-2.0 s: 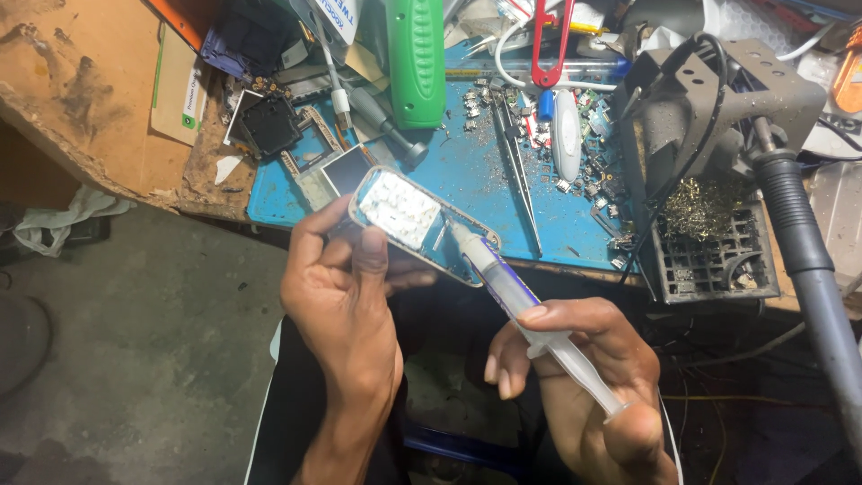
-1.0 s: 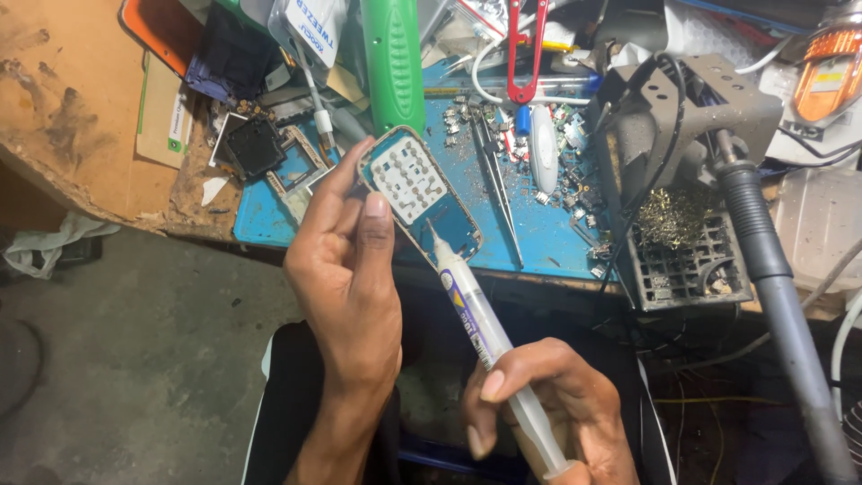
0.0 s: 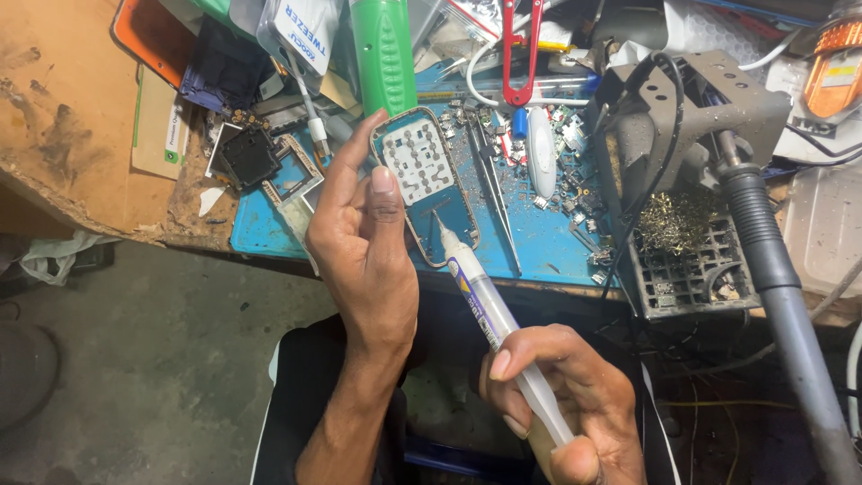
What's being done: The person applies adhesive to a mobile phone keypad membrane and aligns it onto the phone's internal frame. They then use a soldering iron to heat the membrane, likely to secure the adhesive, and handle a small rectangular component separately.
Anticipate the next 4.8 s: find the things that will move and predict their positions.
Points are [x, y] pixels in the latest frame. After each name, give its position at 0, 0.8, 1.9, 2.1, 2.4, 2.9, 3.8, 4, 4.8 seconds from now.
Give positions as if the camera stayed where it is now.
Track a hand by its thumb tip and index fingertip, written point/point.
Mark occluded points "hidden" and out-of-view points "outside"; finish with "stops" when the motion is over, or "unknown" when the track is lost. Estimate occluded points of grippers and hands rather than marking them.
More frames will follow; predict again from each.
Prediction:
phone circuit board with white keypad membrane: [424, 187] [422, 188] [425, 190] [425, 190] [424, 190] [425, 191] [421, 191] [423, 192] [406, 235]
syringe with purple label: [501, 330] [506, 324] [507, 327] [502, 331] [494, 334] [496, 332] [514, 321] [502, 331] [530, 339]
left hand: [386, 168]/[380, 119] [384, 170]/[379, 122] [386, 171]/[381, 123] [385, 173]/[381, 124] [384, 171]/[380, 122] [386, 172]/[380, 124] [382, 174]/[380, 126] [380, 175]/[378, 127] [361, 262]/[338, 236]
right hand: [589, 454]/[497, 367] [607, 448]/[508, 360] [603, 447]/[512, 358] [600, 457]/[508, 364] [594, 457]/[501, 371] [589, 452]/[503, 368] [604, 467]/[515, 358] [581, 443]/[509, 362] [609, 464]/[520, 348]

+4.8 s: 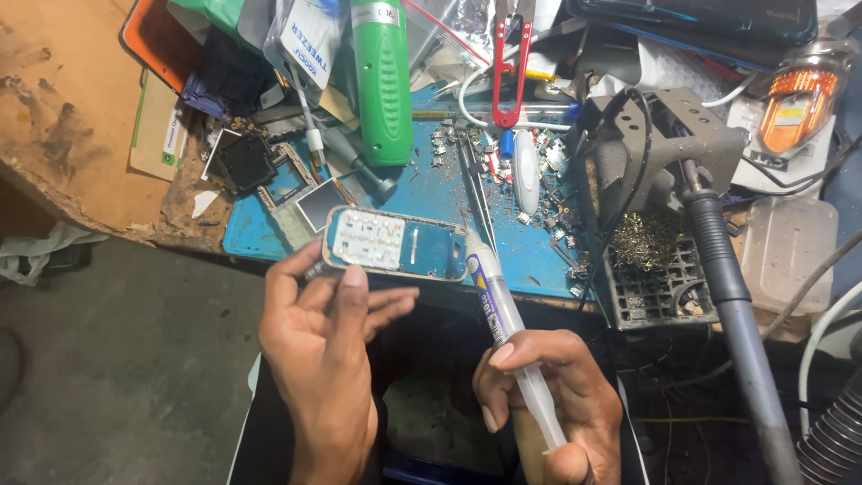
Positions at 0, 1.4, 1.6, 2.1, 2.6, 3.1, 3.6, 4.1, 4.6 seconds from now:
phone circuit board with white keypad membrane: [399, 245] [422, 241] stops
syringe with purple label: [512, 339] [441, 275] [501, 247] [489, 239] [516, 227] stops
left hand: [355, 268]/[333, 243] [406, 274]/[396, 234] [414, 283]/[413, 248] [478, 310]/[473, 281] [506, 324]/[503, 293] [509, 325]/[510, 290] [636, 316]/[675, 246] [715, 354]/[799, 282] [726, 356]/[790, 293]
right hand: [580, 455]/[502, 354] [468, 370]/[487, 362] [498, 348]/[518, 346] [523, 338]/[524, 314] [534, 329]/[537, 303] [538, 338]/[575, 303] [578, 366]/[622, 325] [676, 346]/[684, 296] [671, 348]/[686, 304]

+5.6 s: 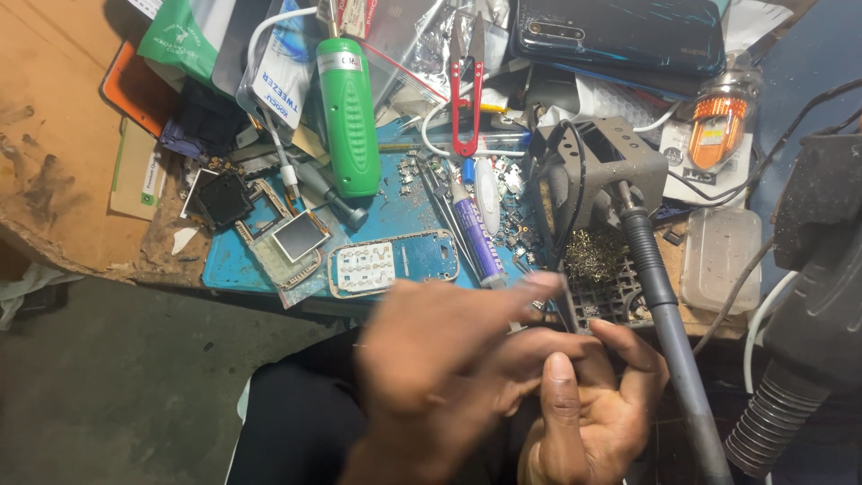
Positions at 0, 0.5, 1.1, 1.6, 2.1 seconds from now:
small white-edged LCD screen: [299, 237] [301, 236] [296, 240] [432, 324] [433, 324]
left hand: [550, 337]/[536, 280] [316, 251]/[273, 202] [313, 249]/[284, 207] [425, 314]/[419, 278] [433, 344]/[426, 303]
right hand: [564, 363]/[608, 322] [500, 363]/[509, 328] [488, 361]/[493, 330] [475, 355]/[467, 317] [461, 348]/[469, 334]

